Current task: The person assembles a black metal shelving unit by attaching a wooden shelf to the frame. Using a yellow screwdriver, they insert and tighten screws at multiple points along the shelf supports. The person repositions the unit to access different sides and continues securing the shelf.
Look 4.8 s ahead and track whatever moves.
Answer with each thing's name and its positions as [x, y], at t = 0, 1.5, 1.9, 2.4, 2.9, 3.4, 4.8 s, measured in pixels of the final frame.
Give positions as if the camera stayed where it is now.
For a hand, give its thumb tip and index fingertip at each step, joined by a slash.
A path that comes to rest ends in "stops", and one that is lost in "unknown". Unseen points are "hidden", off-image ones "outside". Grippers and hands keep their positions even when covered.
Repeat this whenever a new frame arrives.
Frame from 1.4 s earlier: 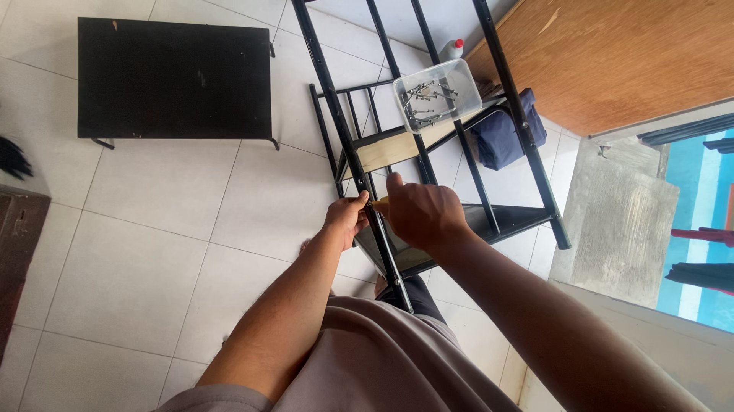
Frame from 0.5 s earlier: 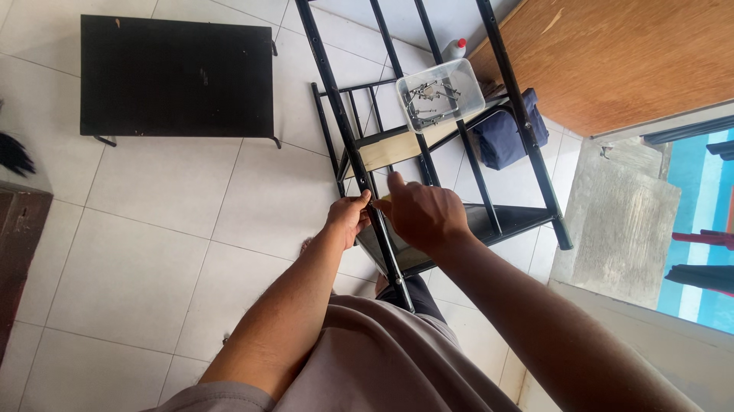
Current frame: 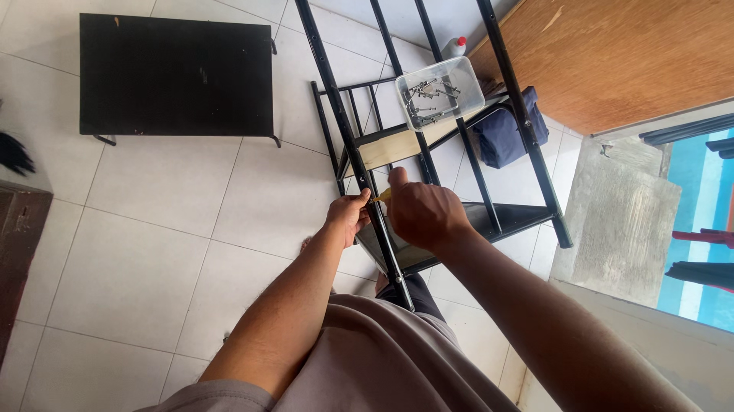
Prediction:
right hand: [382, 194]/[399, 184] [384, 208]/[414, 202] [381, 203]/[415, 210] [377, 200]/[410, 207] [373, 207]/[405, 207] [379, 202]/[407, 201] [380, 200]/[409, 219]

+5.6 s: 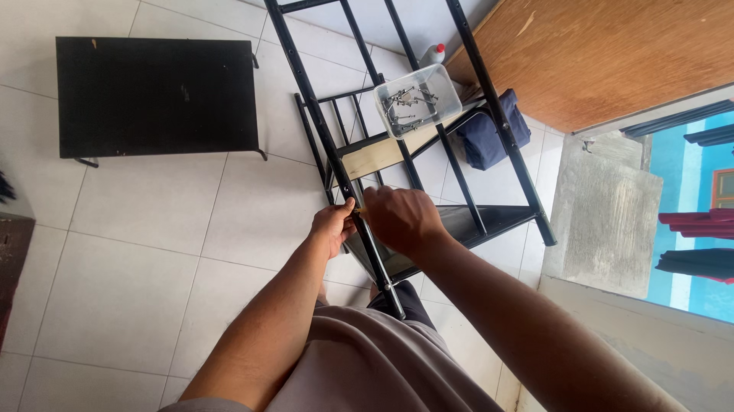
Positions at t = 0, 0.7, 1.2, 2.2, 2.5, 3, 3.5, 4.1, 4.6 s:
yellow screwdriver: [362, 211] [367, 209] [360, 208] [371, 206] [395, 205] [420, 186] [417, 186] [422, 171] [256, 140]
black metal shelving frame: [404, 149] [404, 148] [403, 149] [404, 147] [403, 144] [402, 148] [405, 149] [449, 232] [449, 232]
left hand: [353, 198]/[353, 208] [353, 201]/[351, 209] [351, 202]/[350, 210] [353, 200]/[352, 211] [319, 162]/[348, 181] [320, 155]/[345, 179] [325, 158]/[345, 177] [311, 162]/[340, 179] [158, 167]/[195, 178]
right hand: [359, 209]/[377, 202] [365, 211]/[387, 205] [361, 213]/[379, 204] [379, 219]/[384, 228] [401, 218]/[409, 215] [416, 199]/[426, 198] [417, 200]/[426, 200] [424, 183]/[432, 182] [250, 159]/[266, 152]

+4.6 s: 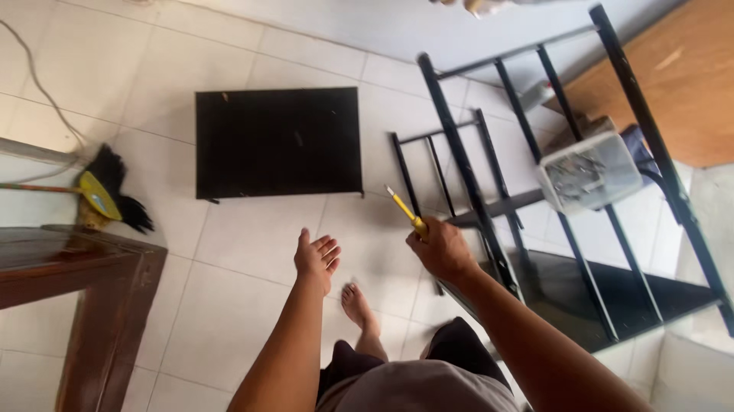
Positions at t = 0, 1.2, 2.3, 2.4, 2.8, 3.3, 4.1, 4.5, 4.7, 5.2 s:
yellow screwdriver: [411, 215] [363, 145] [237, 45] [267, 36] [426, 120] [427, 125] [439, 136] [439, 143] [436, 149] [432, 145]
black wooden shelf with brackets: [279, 143] [280, 133] [251, 66] [271, 70] [349, 51] [391, 38] [451, 67] [477, 79] [489, 80] [490, 88]
black metal shelving frame: [550, 217] [550, 217] [550, 217] [550, 217] [550, 217] [546, 206] [559, 201] [563, 206] [562, 213] [557, 210]
left hand: [304, 231]/[330, 237] [288, 179]/[290, 184] [265, 76]/[264, 82] [275, 71]/[276, 77] [346, 37]/[348, 40] [400, 26]/[398, 32] [463, 64]/[460, 70] [494, 75]/[491, 81] [500, 78]/[496, 83] [504, 86]/[499, 90]
right hand: [407, 236]/[419, 226] [353, 149]/[363, 153] [226, 59]/[247, 66] [258, 47]/[272, 63] [424, 96]/[420, 105] [438, 109]/[432, 108] [444, 115]/[438, 117] [442, 122]/[436, 125] [439, 128]/[435, 131] [435, 124]/[431, 127]

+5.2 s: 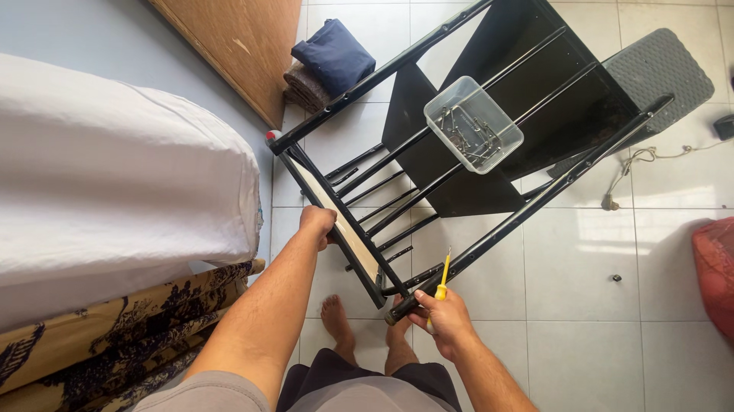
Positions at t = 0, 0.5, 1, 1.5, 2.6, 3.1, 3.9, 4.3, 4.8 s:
yellow screwdriver: [442, 288] [435, 284] [462, 287] [459, 273] [462, 265] [464, 260] [469, 265] [473, 243] [473, 235]
black wooden shelf with brackets: [341, 228] [342, 224] [343, 218] [351, 218] [353, 215] [356, 208] [360, 215] [356, 203] [360, 203]
black metal shelving frame: [464, 147] [460, 147] [461, 153] [464, 152] [463, 151] [467, 146] [477, 149] [486, 149] [486, 139]
left hand: [335, 215]/[335, 216] [338, 214]/[340, 215] [335, 210]/[337, 211] [340, 209]/[346, 213] [348, 208]/[348, 210] [356, 199]/[354, 203] [427, 271]/[428, 262] [440, 281]/[430, 274] [446, 276]/[433, 276]
right hand: [419, 291]/[418, 291] [413, 285]/[413, 287] [447, 276]/[442, 275] [435, 269]/[439, 270] [445, 259]/[440, 259] [446, 253]/[441, 255] [447, 269]/[450, 274] [486, 249]/[477, 233] [482, 250]/[481, 237]

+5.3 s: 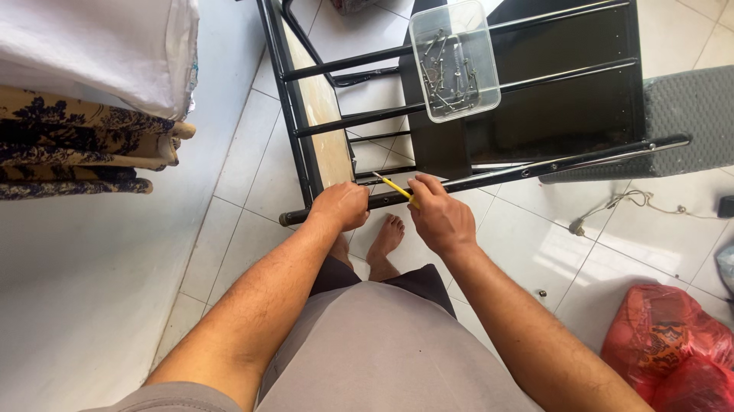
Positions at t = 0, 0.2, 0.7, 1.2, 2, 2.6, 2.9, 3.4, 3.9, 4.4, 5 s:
yellow screwdriver: [400, 191] [387, 195] [375, 186] [371, 187] [374, 190] [393, 187] [449, 160] [505, 164] [507, 167] [485, 100] [487, 119]
black metal shelving frame: [470, 92] [467, 89] [462, 85] [459, 82] [457, 85] [460, 86] [460, 84] [467, 80] stops
long metal screw: hidden hidden hidden hidden hidden hidden hidden hidden hidden [460, 98] [443, 127]
left hand: [362, 211]/[359, 206] [362, 210]/[358, 205] [360, 207]/[357, 210] [352, 215]/[354, 208] [347, 205]/[350, 208] [359, 218]/[350, 203] [383, 192]/[361, 181] [449, 90]/[445, 95] [453, 88]/[451, 98] [462, 92]/[458, 80] [423, 119]/[433, 119]
right hand: [409, 208]/[412, 183] [408, 203]/[411, 200] [392, 200]/[400, 189] [396, 203]/[396, 189] [395, 212]/[398, 190] [406, 213]/[418, 192] [441, 171]/[455, 168] [490, 171]/[489, 178] [491, 174]/[490, 180] [462, 108]/[461, 112] [460, 136]/[461, 132]

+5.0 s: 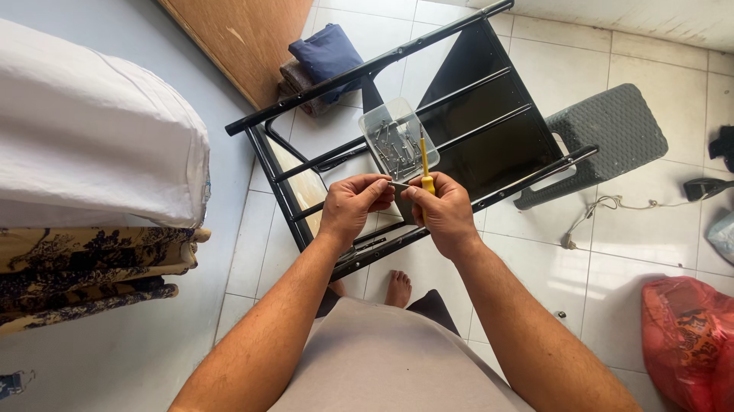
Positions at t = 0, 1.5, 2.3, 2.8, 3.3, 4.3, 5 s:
yellow screwdriver: [425, 172] [404, 189] [359, 207] [355, 220] [370, 233] [349, 262] [351, 255]
black wooden shelf with brackets: [298, 189] [298, 189] [298, 189] [298, 189] [298, 189] [306, 205] [300, 202]
long metal screw: [398, 184] [388, 210] [353, 222] [355, 229] [372, 246] hidden hidden
left hand: [382, 182]/[390, 181] [375, 201]/[383, 207] [342, 213]/[352, 234] [340, 220]/[356, 232] [355, 295]/[357, 285] [332, 285]/[346, 261] [329, 283]/[344, 258]
right hand: [411, 188]/[411, 185] [396, 210]/[401, 206] [360, 225]/[364, 218] [365, 227]/[366, 216] [378, 242]/[381, 232] [360, 260]/[363, 251] [361, 262]/[355, 253]

